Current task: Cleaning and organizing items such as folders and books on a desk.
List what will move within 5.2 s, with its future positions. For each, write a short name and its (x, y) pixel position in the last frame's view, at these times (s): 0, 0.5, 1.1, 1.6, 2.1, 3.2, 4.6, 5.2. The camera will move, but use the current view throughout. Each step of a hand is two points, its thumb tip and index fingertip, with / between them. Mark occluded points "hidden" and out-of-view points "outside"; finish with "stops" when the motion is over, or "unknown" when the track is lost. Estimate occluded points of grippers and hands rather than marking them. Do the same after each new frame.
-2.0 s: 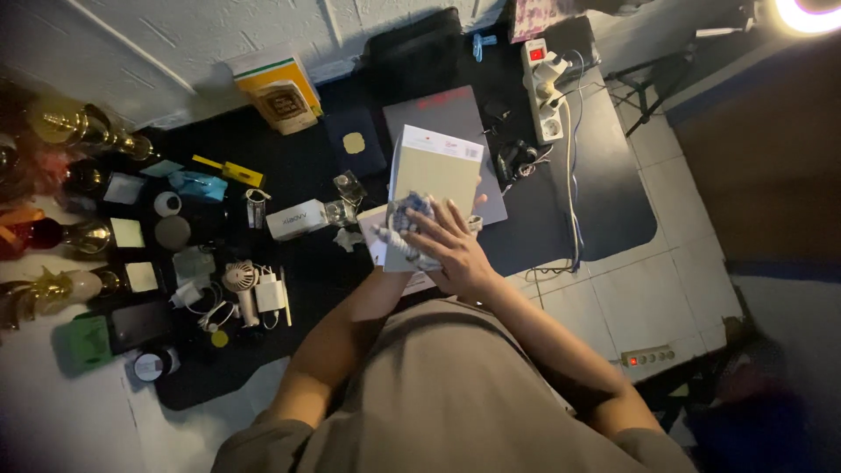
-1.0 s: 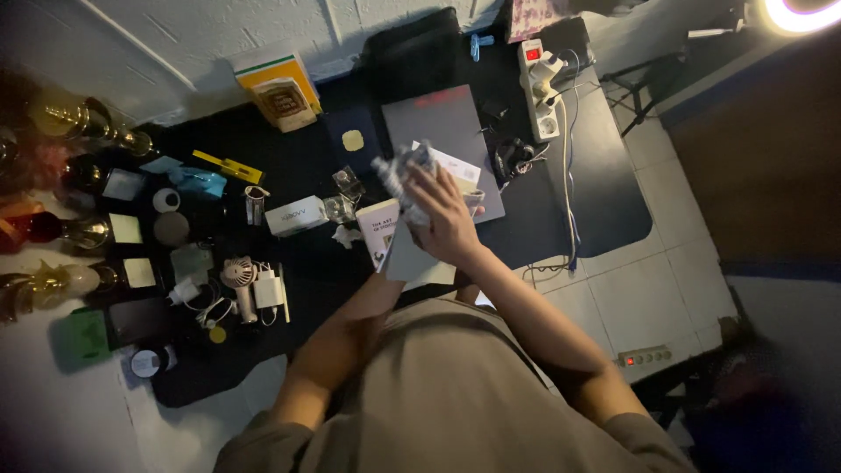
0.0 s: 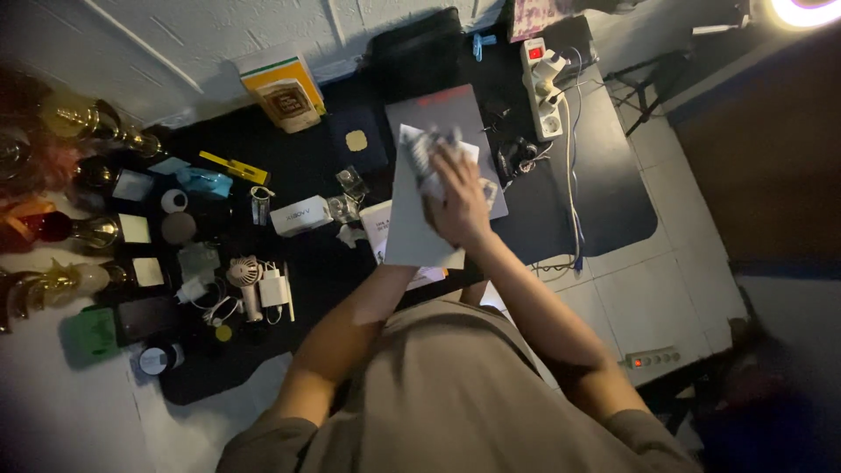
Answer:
blue Paperline writing pad: (428, 200) (401, 168) (439, 177) (466, 175) (437, 168) (472, 183) (464, 173) (448, 169)
checked cleaning cloth: (440, 160) (417, 211) (521, 192) (449, 190) (453, 190) (429, 179) (446, 192) (544, 195)
left hand: (389, 179)/(437, 160) (381, 174)/(419, 155) (423, 185)/(426, 165) (416, 174)/(456, 174) (406, 175)/(438, 158) (390, 189)/(433, 168) (382, 186)/(430, 169) (415, 190)/(411, 174)
right hand: (429, 196)/(427, 158) (422, 231)/(420, 201) (530, 192)/(521, 189) (447, 227)/(439, 194) (449, 219)/(449, 184) (425, 223)/(412, 189) (446, 225)/(437, 200) (567, 179)/(570, 168)

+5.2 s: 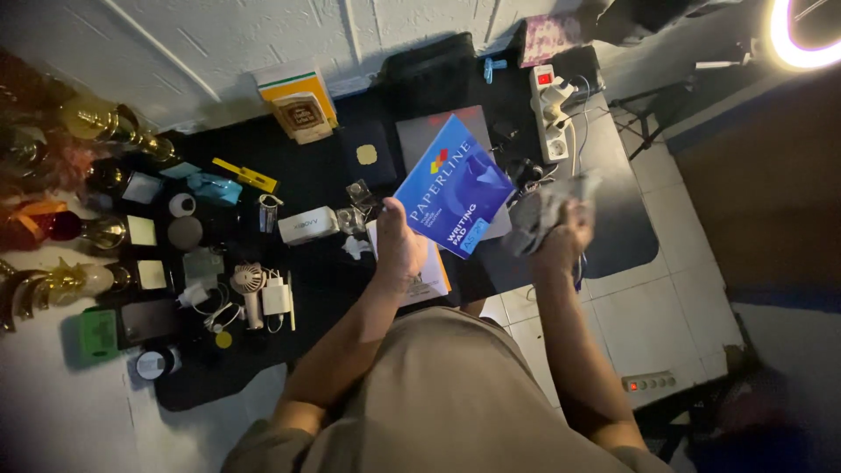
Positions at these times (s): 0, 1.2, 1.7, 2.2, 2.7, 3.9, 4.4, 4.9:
blue Paperline writing pad: (453, 185) (486, 199) (469, 193) (466, 183) (468, 198) (471, 215) (481, 221) (454, 227)
checked cleaning cloth: (547, 214) (490, 235) (552, 173) (479, 253) (563, 167) (546, 216) (530, 243) (451, 240)
left hand: (422, 205)/(417, 190) (451, 226)/(466, 205) (438, 209)/(445, 196) (403, 198)/(426, 187) (453, 223)/(459, 204) (475, 252)/(473, 222) (470, 248)/(475, 225) (416, 206)/(414, 188)
right hand: (570, 199)/(572, 188) (511, 203)/(489, 195) (522, 195)/(549, 166) (490, 217)/(483, 202) (532, 207)/(533, 185) (551, 228)/(553, 200) (521, 224)/(539, 198) (494, 231)/(491, 223)

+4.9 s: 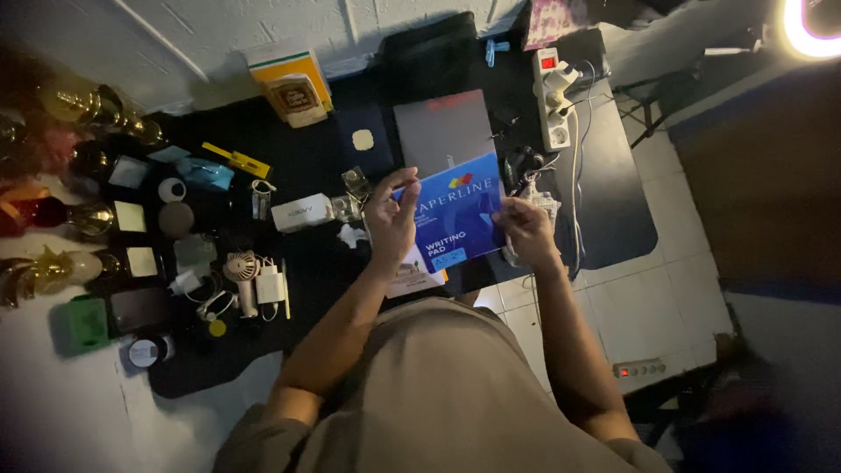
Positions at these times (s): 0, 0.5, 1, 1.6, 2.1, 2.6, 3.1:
blue Paperline writing pad: (456, 212) (450, 209) (428, 202) (464, 158) (506, 181) (488, 206) (488, 213)
left hand: (418, 188)/(416, 170) (398, 187)/(395, 175) (372, 187)/(365, 176) (362, 210)/(357, 210) (389, 254)/(364, 241) (400, 252)/(363, 234) (398, 254)/(379, 241)
right hand: (495, 216)/(493, 208) (489, 208)/(485, 203) (472, 199)/(469, 192) (496, 175)/(495, 166) (535, 193)/(534, 186) (515, 214)/(515, 206) (514, 220)/(513, 212)

